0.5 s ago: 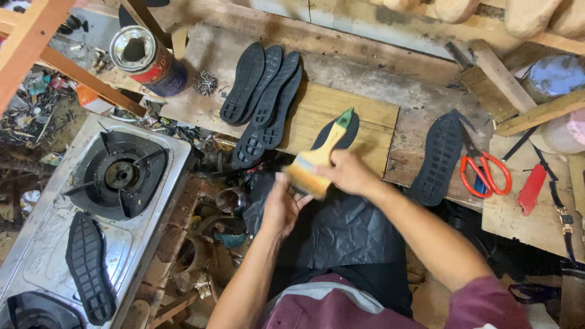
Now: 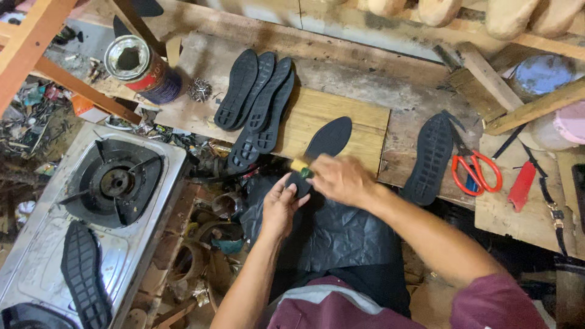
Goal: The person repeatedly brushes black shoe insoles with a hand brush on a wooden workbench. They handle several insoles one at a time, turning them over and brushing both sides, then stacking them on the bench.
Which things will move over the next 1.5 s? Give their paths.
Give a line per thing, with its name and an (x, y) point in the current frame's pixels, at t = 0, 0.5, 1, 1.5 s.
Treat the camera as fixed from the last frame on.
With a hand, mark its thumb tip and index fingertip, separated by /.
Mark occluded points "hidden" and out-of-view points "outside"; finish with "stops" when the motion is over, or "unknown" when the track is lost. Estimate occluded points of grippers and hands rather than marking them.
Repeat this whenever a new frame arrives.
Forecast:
yellow brush with green tip: (303, 169) (351, 186) (343, 251) (348, 233)
black shoe insole: (320, 153) (296, 160) (428, 163) (434, 162)
left hand: (293, 186)/(296, 174) (279, 182)/(280, 164) (419, 209)/(439, 189) (414, 218)/(435, 189)
right hand: (317, 169)/(325, 165) (343, 197)/(348, 192) (326, 249)/(334, 245) (325, 244)/(337, 249)

